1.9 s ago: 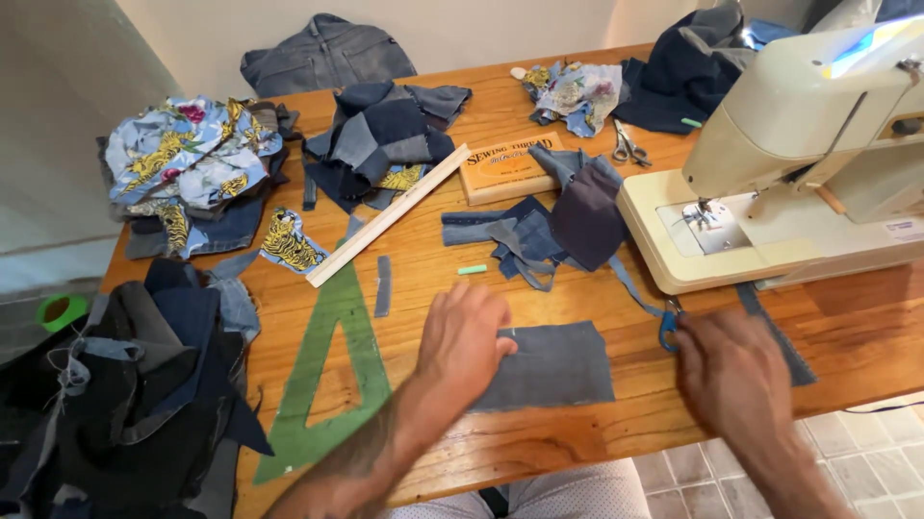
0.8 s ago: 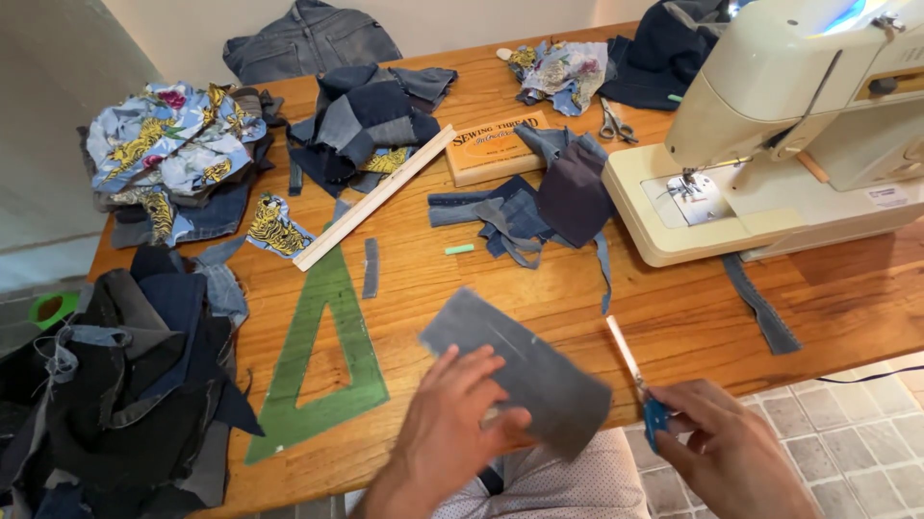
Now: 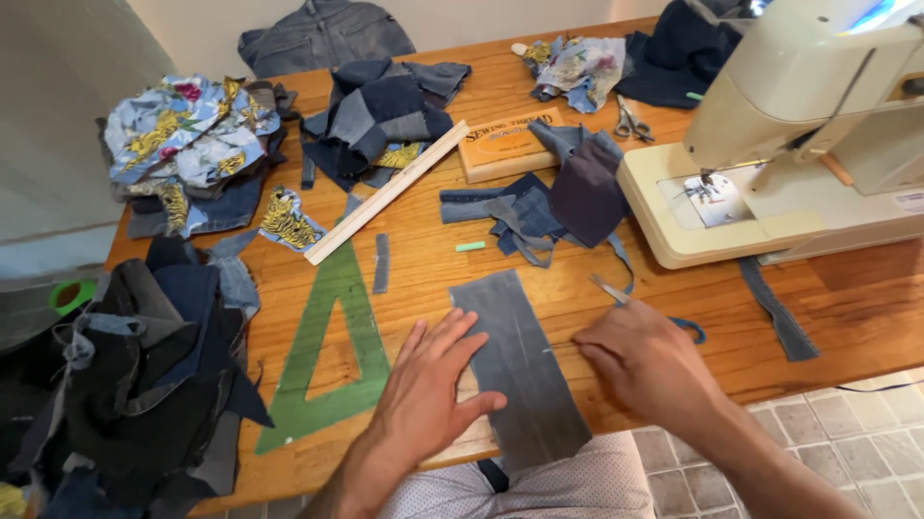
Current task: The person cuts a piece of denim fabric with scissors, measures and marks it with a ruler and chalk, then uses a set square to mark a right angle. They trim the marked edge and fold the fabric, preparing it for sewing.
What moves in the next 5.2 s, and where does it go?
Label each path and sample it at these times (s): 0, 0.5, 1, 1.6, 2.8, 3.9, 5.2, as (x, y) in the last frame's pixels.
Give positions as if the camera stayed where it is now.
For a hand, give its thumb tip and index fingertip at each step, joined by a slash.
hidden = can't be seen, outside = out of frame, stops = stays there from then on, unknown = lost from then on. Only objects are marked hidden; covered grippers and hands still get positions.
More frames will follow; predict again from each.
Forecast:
grey denim rectangle: (520, 369) (501, 361) (493, 334) stops
green set square: (329, 353) (344, 346) (343, 416) (501, 416) (549, 388) (548, 398) (517, 382)
left hand: (505, 401)/(485, 338) (337, 326)/(314, 344) (306, 445)/(287, 400) (453, 406)/(466, 365) (482, 451)/(421, 469) (461, 381)/(463, 287) (467, 379)/(465, 287)
right hand: (582, 344)/(575, 345) (540, 333)/(520, 331) (554, 324)/(515, 309) (609, 383)/(587, 347) (664, 367)/(643, 329) (627, 349)/(636, 318) (555, 366)/(549, 316)

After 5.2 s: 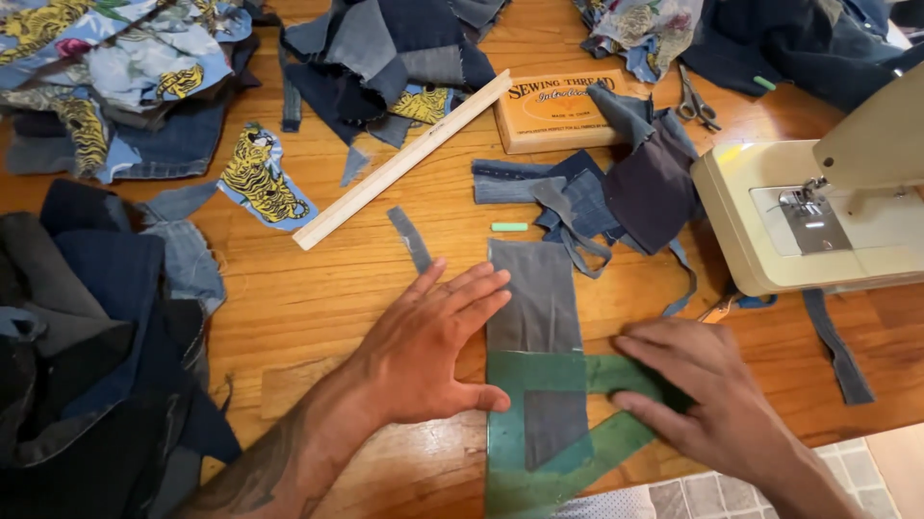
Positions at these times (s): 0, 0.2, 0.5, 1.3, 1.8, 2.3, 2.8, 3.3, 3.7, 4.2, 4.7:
green set square: (570, 418) (570, 414) (575, 410) (570, 407) (572, 407) (563, 372) stops
light green chalk: (508, 226) (508, 226) (508, 226) (508, 226) (508, 226) (508, 226) (537, 294) (485, 328) (528, 331) (545, 331) (495, 333)
right hand: (618, 403)/(618, 343) (614, 400)/(609, 353) (605, 391)/(606, 351) (607, 388)/(606, 353) (608, 388)/(609, 354) (527, 235)/(523, 215) (535, 305)/(527, 284) (495, 318)/(482, 314) (545, 324)/(528, 327) (555, 332)/(543, 315) (507, 331)/(499, 324)

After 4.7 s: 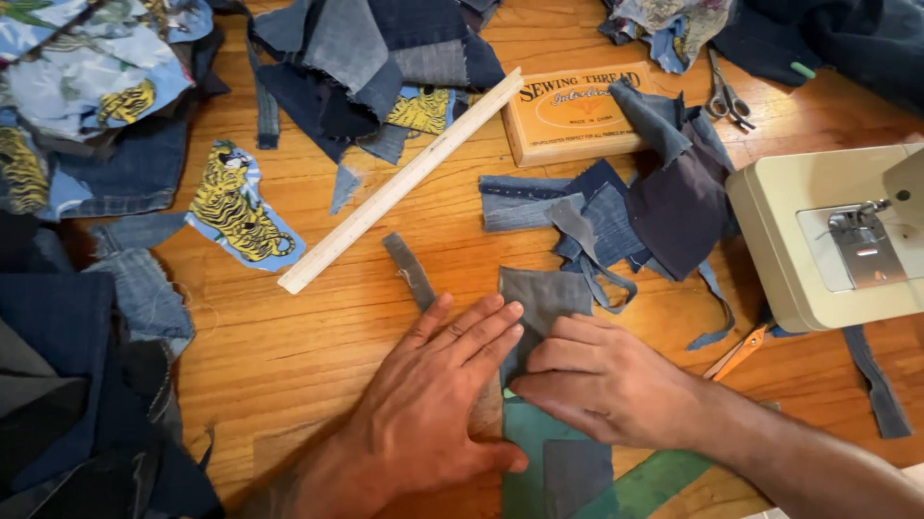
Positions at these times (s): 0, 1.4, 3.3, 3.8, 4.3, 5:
grey denim rectangle: (553, 396) (544, 294) (509, 88) (555, 26) (577, 62) (571, 185)
blue-handled scissors: (751, 345) (751, 345) hidden hidden hidden (782, 260)
light green chalk: (511, 392) hidden (633, 333) stops
left hand: (526, 472)/(520, 329) (537, 253)/(525, 221) (489, 136)/(455, 39) (534, 65)/outside (573, 90)/outside (593, 202)/(586, 68)
right hand: (528, 399)/(517, 385) (671, 355)/(625, 330) unknown

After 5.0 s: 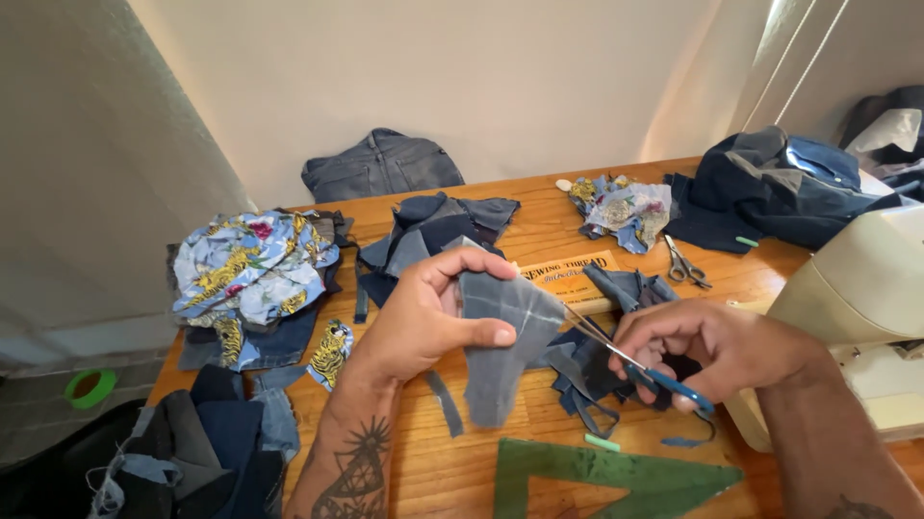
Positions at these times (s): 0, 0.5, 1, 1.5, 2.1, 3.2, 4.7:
grey denim rectangle: (505, 329) (507, 337) (516, 344) (509, 342) (518, 346) (514, 342) (524, 345)
blue-handled scissors: (635, 365) (630, 374) (616, 376) (614, 373) (612, 376) (606, 371) (600, 372)
left hand: (513, 336)/(509, 276) (525, 340)/(532, 270) (530, 350)/(544, 280) (523, 347)/(538, 276) (532, 358)/(550, 285) (529, 351)/(546, 278) (541, 362)/(555, 280)
right hand: (675, 409)/(617, 375) (671, 408)/(607, 374) (657, 415)/(603, 378) (657, 403)/(604, 379) (647, 407)/(597, 380) (640, 395)/(596, 378) (637, 393)/(589, 377)

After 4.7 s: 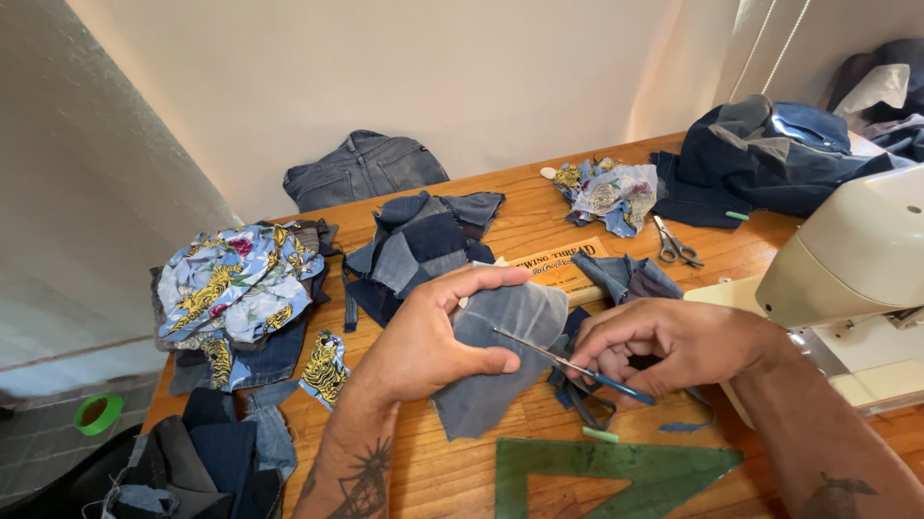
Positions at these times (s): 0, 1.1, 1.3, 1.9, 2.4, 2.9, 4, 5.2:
grey denim rectangle: (501, 349) (512, 350) (519, 350) (519, 352) (517, 360) (512, 367) (512, 388) (501, 386)
left hand: (519, 365)/(528, 280) (540, 383)/(541, 282) (543, 384)/(545, 282) (543, 383)/(546, 278) (523, 355)/(526, 308) (522, 367)/(528, 318) (530, 376)/(534, 347) (527, 368)/(528, 343)
right hand: (620, 389)/(572, 376) (614, 406)/(579, 378) (615, 411)/(576, 381) (614, 411)/(575, 380) (622, 414)/(581, 381) (621, 417)/(580, 385) (613, 414)/(579, 392) (580, 399)/(550, 366)

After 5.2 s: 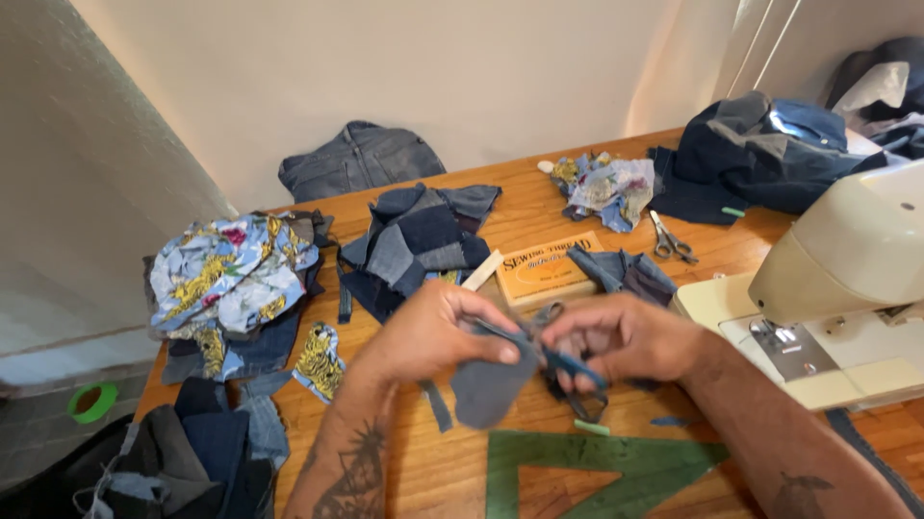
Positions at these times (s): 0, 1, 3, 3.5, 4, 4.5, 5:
grey denim rectangle: (494, 379) (503, 449) outside outside outside (633, 502) outside
blue-handled scissors: (556, 359) hidden hidden outside stops
denim patchwork strip with dark purple end: (628, 281) (628, 281) (660, 314) (501, 438) (453, 472) outside outside
grey denim offcut: (546, 320) hidden (482, 416) stops
left hand: (520, 361)/(521, 337) (546, 432)/(552, 414) (635, 485)/(619, 451) (473, 515)/(449, 450) (394, 466)/(381, 456) (511, 494)/(497, 496) (474, 454)/(497, 457)
right hand: (572, 392)/(543, 359) (522, 405)/(535, 409) unknown

